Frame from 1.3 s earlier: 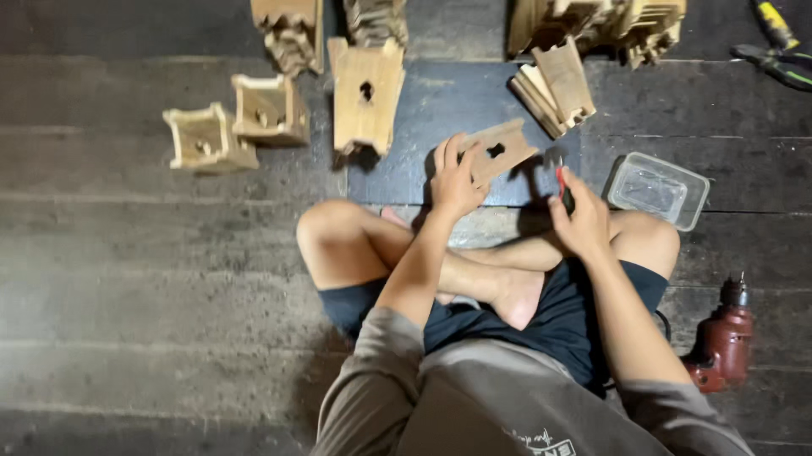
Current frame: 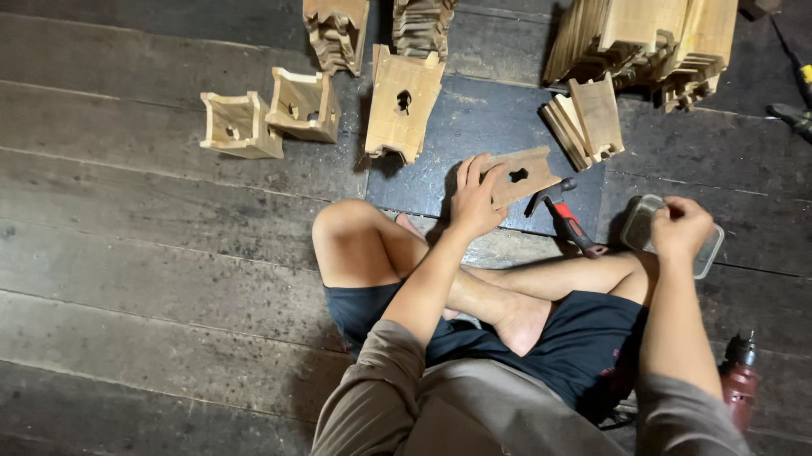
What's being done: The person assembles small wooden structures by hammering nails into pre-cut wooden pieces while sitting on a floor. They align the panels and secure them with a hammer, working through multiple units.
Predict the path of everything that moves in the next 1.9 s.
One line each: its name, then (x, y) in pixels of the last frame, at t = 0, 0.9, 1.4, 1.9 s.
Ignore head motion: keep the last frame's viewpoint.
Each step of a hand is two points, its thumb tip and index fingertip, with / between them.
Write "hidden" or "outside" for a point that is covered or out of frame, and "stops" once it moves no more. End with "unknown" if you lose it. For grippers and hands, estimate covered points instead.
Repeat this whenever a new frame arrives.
right hand: (665, 208)/(664, 198) (534, 192)/(536, 191) (543, 194)/(541, 192) (551, 192)/(537, 184)

